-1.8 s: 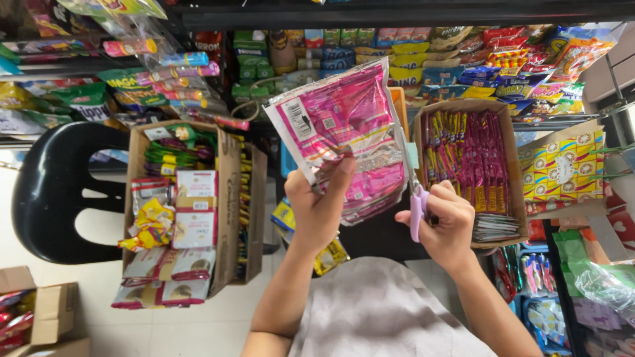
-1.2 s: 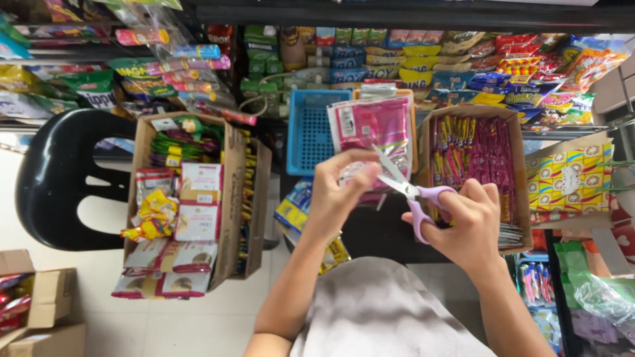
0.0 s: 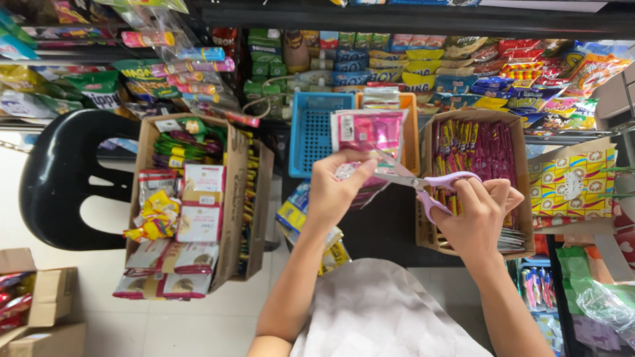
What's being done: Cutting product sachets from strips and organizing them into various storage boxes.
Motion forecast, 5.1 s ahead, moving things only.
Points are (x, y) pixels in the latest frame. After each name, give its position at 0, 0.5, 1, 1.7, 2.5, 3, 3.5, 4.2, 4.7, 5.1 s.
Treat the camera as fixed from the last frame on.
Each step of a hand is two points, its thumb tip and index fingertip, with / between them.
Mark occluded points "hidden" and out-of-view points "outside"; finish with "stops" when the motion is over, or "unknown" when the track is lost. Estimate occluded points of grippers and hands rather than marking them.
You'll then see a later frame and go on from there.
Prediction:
purple-handled scissors: (419, 184) (442, 158) (422, 166) (438, 161) (479, 155) (494, 177) (439, 221) (437, 210) (431, 212) (430, 212)
pink and white Cream Silk sachet strip: (369, 149) (374, 171) (370, 183) (383, 177) (392, 176) (398, 152) (391, 171) (382, 169) (374, 171) (373, 168)
left hand: (375, 166)/(372, 163) (343, 165)/(344, 161) (147, 213)/(147, 212) (135, 215)/(127, 218) (413, 204)/(420, 168) (390, 161)/(390, 145) (379, 172)/(376, 153) (371, 175)/(370, 153) (366, 177)/(366, 154) (365, 177)/(364, 155)
right hand: (426, 199)/(447, 191) (387, 177)/(405, 170) (388, 184)/(400, 182) (403, 181)/(414, 178) (410, 168)/(430, 163) (471, 215)/(449, 202) (414, 264)/(426, 223) (410, 244)/(433, 229) (407, 241)/(418, 228) (406, 233)/(419, 226)

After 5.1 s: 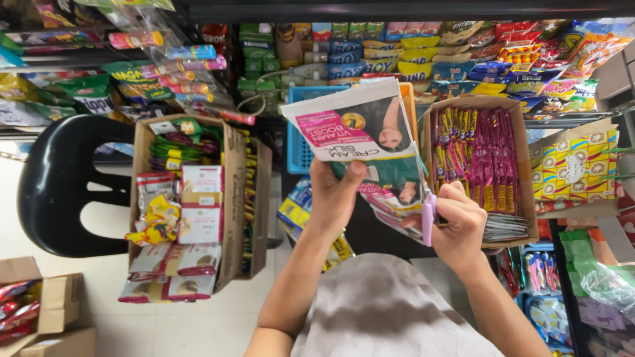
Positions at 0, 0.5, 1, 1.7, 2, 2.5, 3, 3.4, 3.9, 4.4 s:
purple-handled scissors: (427, 196) (441, 187) (414, 188) (472, 148) (437, 144) (416, 157) (423, 147) (404, 151) (437, 148) (471, 160)
pink and white Cream Silk sachet strip: (367, 154) (347, 148) (374, 138) (391, 143) (369, 170) (369, 177) (372, 175) (352, 172) (365, 143) (363, 157)
left hand: (358, 163)/(357, 141) (343, 155)/(321, 128) (365, 160)/(375, 160) (384, 175)/(381, 176) (297, 172)/(298, 170) (155, 238)/(144, 237) (143, 229)/(141, 229) (168, 196)/(160, 193) (348, 187)/(318, 156) (355, 159)/(349, 146)
right hand: (403, 218)/(416, 211) (410, 213)/(438, 206) (410, 204)/(434, 200) (415, 172)/(429, 149) (390, 167)/(406, 155) (389, 178)/(394, 169) (399, 173)/(403, 163) (377, 170)/(385, 159) (381, 157)/(400, 148) (446, 205)/(437, 194)

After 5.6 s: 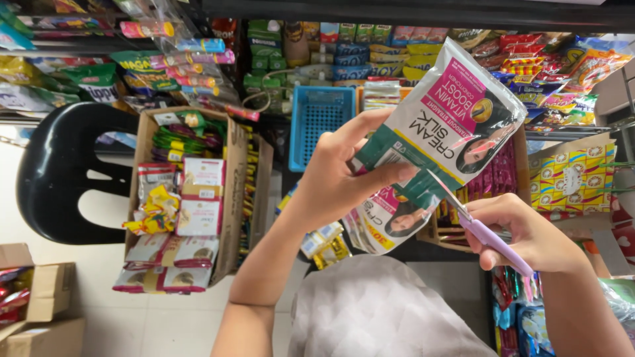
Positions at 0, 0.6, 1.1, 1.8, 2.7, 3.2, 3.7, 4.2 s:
purple-handled scissors: (468, 219) (463, 220) (459, 219) (456, 210) (503, 114) (539, 127) (548, 146) (505, 186)
pink and white Cream Silk sachet strip: (422, 154) (419, 157) (417, 159) (434, 152) (396, 168) (423, 148) (428, 168) (388, 146)
left hand: (413, 174)/(409, 117) (410, 187)/(406, 116) (410, 191)/(405, 118) (410, 180)/(410, 158) (399, 164)/(426, 164) (380, 188)/(394, 167) (389, 186)/(397, 166) (372, 174)/(371, 162)
right hand: (484, 268)/(489, 249) (476, 271)/(494, 250) (464, 270)/(490, 248) (453, 260)/(470, 237) (420, 143)/(445, 133) (445, 158)/(473, 149) (461, 154)/(489, 159) (528, 236)/(490, 222)

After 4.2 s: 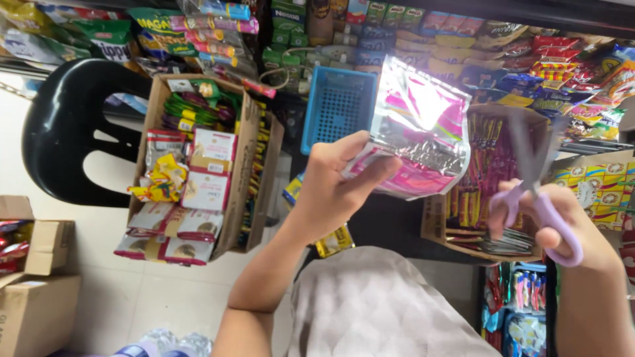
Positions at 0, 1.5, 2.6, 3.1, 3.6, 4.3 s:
purple-handled scissors: (530, 188) (476, 215) (474, 228) (475, 237) (475, 256) (537, 196)
pink and white Cream Silk sachet strip: (417, 134) (422, 146) (430, 181) (441, 221) (427, 248) (411, 238)
left hand: (397, 162)/(397, 149) (404, 169)/(407, 150) (422, 200)/(430, 170) (449, 213)/(444, 132) (440, 232)/(452, 211) (416, 223)/(422, 210)
right hand: (550, 241)/(507, 224) (484, 266)/(510, 247) (488, 281)/(499, 262) (485, 289)/(503, 266) (500, 307)/(501, 286) (493, 238)/(479, 212)

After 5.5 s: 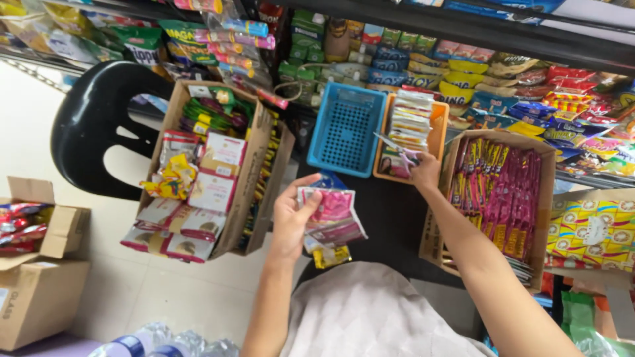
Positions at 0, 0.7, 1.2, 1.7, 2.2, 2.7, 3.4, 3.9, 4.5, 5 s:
purple-handled scissors: (402, 153) (454, 214) (508, 193) (478, 218) (463, 263) (454, 261) (451, 255) (452, 253) (449, 266) (451, 281)
pink and white Cream Silk sachet strip: (332, 215) (409, 201) (452, 190) (393, 202) (384, 189) (414, 197) (413, 193) (417, 195) (430, 216) (434, 232)
left hand: (319, 193)/(318, 177) (403, 187)/(406, 177) (460, 246)/(439, 166) (386, 167)/(402, 160) (386, 207)/(401, 151) (391, 233)/(434, 164) (392, 230)/(437, 158) (395, 233)/(444, 161) (404, 252)/(456, 192) (412, 269)/(460, 216)
right hand: (411, 162)/(414, 154) (418, 225)/(428, 225) (450, 196)/(454, 203) (452, 249)/(446, 231) (495, 307)/(472, 295) (494, 319)/(474, 301) (473, 299)/(483, 297) (463, 291)/(488, 290) (456, 301)/(475, 300) (455, 309)/(467, 308)

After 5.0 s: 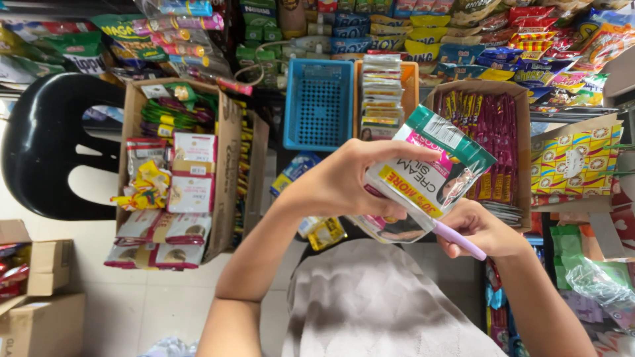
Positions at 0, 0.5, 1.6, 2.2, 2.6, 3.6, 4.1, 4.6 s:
purple-handled scissors: (442, 229) (457, 235) (471, 236) (468, 142) (426, 107) (372, 101) (399, 119) (416, 156)
pink and white Cream Silk sachet strip: (417, 178) (415, 201) (397, 228) (394, 184) (358, 188) (320, 144) (364, 125) (356, 118)
single Cream Silk sachet with green barcode edge: hidden hidden (444, 188) (405, 143) (395, 114) (377, 131) hidden hidden
left hand: (402, 220)/(439, 157) (411, 224)/(445, 171) (417, 226)/(444, 179) (390, 176)/(403, 133) (361, 175)/(356, 145) (317, 140)/(315, 137) (340, 125)/(309, 101) (365, 150)/(365, 116)
right hand: (450, 254)/(461, 251) (458, 252)/(434, 224) (452, 246)/(427, 191) (428, 182)/(423, 162) (414, 110)/(421, 112) (373, 118)/(376, 113) (379, 137)/(380, 132) (417, 173)/(397, 154)

